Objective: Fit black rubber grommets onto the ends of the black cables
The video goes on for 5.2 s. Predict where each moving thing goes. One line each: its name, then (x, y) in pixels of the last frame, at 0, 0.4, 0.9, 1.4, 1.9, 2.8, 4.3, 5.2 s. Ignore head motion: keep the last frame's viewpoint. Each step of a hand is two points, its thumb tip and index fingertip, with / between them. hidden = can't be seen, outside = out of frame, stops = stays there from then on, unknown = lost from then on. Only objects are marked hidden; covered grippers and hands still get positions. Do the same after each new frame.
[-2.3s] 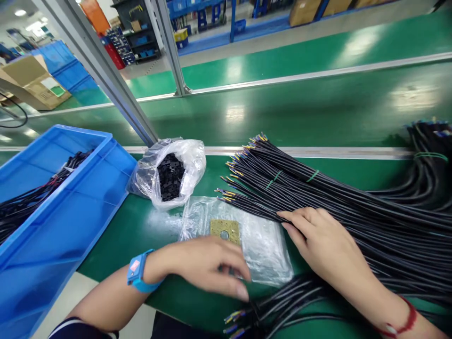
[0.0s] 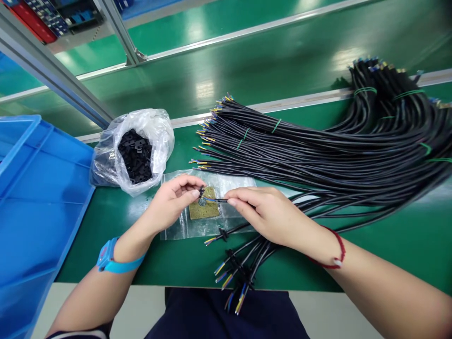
black cable: (223, 201) (226, 195) (229, 192) (228, 194) (229, 198) (227, 202) hidden hidden
black rubber grommet: (201, 191) (203, 196) (207, 196) (206, 193) (211, 193) (220, 201) hidden hidden
left hand: (201, 192)/(204, 188) (206, 195)/(206, 192) (211, 195)/(209, 194) (209, 191)/(208, 189) (215, 194)/(208, 193) (214, 204)/(215, 195) (143, 167)/(143, 164) (185, 179)/(184, 173)
right hand: (231, 200)/(224, 205) (235, 193)/(227, 200) (237, 190)/(228, 194) (236, 193)/(226, 196) (230, 200)/(221, 198) (227, 202)/(228, 211) (226, 201)/(221, 194) (224, 202)/(220, 203)

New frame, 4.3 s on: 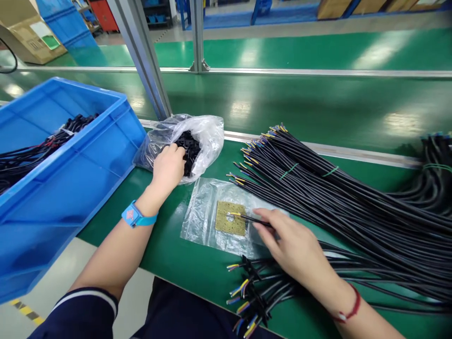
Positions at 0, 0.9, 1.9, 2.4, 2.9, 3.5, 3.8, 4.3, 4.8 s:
black cable: (254, 220) (245, 220) (257, 219) (260, 221) (261, 227) (272, 239) hidden hidden hidden
black rubber grommet: hidden (225, 181) (248, 213) (251, 214) (257, 225) (260, 238) hidden hidden hidden
black cable: hidden hidden hidden hidden hidden hidden (271, 199) (258, 217) (242, 221)
left hand: (183, 162)/(183, 159) (228, 188)/(227, 182) (247, 219)/(247, 209) (253, 221)/(247, 214) (253, 229)/(262, 223) (262, 246)/(251, 246) (255, 332)/(264, 310) (184, 162)/(185, 160) (214, 193)/(215, 198)
right hand: (261, 223)/(256, 214) (254, 224)/(248, 222) (267, 222)/(261, 224) (266, 225)/(259, 227) (262, 228)/(262, 240) (272, 228)/(266, 232) (278, 207)/(271, 197) (267, 223)/(258, 217) (258, 229)/(250, 230)

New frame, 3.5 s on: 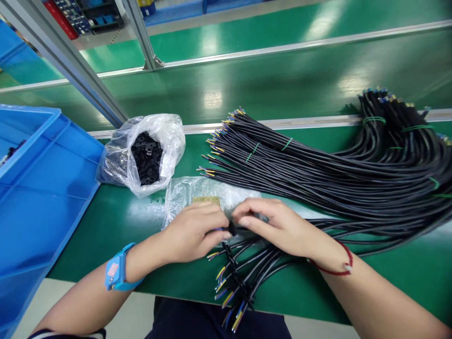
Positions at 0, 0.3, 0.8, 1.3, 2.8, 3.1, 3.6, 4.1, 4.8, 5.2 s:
black cable: hidden (241, 185) (229, 207) (218, 213) (237, 209) (228, 206) (231, 215) (232, 218) hidden hidden
black rubber grommet: hidden hidden hidden hidden (217, 201) (218, 203) (228, 215) (226, 218) hidden hidden
black cable: hidden hidden hidden hidden hidden hidden hidden hidden (229, 197) (212, 216)
left hand: (232, 236)/(225, 238) (233, 325)/(241, 299) (151, 169)/(153, 165) (185, 193)/(189, 197) (221, 204)/(213, 198) (222, 207)/(215, 203) (223, 217)/(231, 214) (228, 224)/(223, 224) (219, 244)/(220, 240) (153, 170)/(156, 169)
right hand: (239, 215)/(236, 220) (248, 191)/(241, 182) (236, 210)/(228, 207) (233, 217)/(227, 220) (235, 211)/(229, 204) (234, 208)/(232, 214) (231, 215)/(236, 229) (234, 217)/(233, 225) (235, 198)/(235, 197) (230, 219)/(219, 214)

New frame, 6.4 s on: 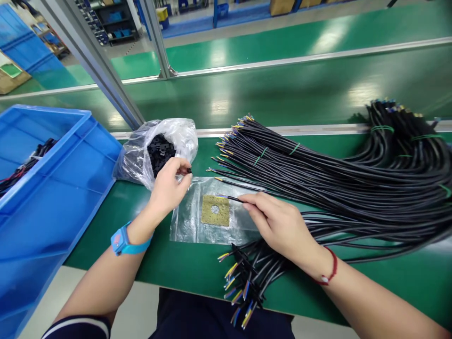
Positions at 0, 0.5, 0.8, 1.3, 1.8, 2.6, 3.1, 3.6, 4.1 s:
black cable: (237, 200) (241, 197) (237, 200) (237, 201) (246, 198) (241, 204) (232, 208) (236, 205) (239, 199)
black rubber grommet: (189, 170) (216, 192) (216, 190) (218, 196) (222, 197) (221, 197) (212, 203) (215, 203) (219, 196)
left hand: (189, 176)/(189, 170) (219, 197)/(214, 188) (218, 195)/(214, 186) (222, 202)/(222, 192) (225, 202)/(222, 194) (224, 202)/(223, 194) (221, 209)/(224, 210) (225, 212)/(227, 209) (220, 200)/(224, 187)
right hand: (246, 205)/(238, 202) (254, 203)/(244, 199) (251, 207)/(242, 203) (252, 206)/(243, 203) (260, 200)/(250, 200) (256, 208)/(248, 207) (249, 214)/(242, 213) (251, 209)/(243, 208) (253, 204)/(245, 202)

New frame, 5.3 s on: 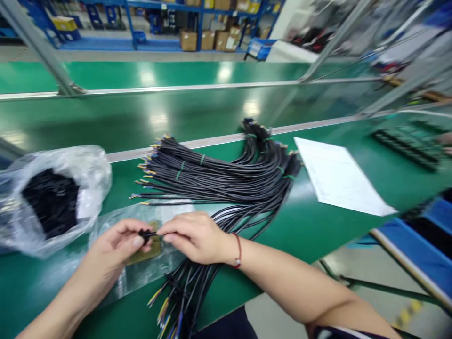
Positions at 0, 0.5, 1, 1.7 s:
black cable: (155, 234) (158, 232) (159, 239) (165, 244)
black rubber grommet: (145, 235) hidden hidden (160, 245)
right hand: (167, 239)/(160, 237) (162, 234)/(162, 231) (160, 242)/(165, 242) (165, 246)/(169, 256)

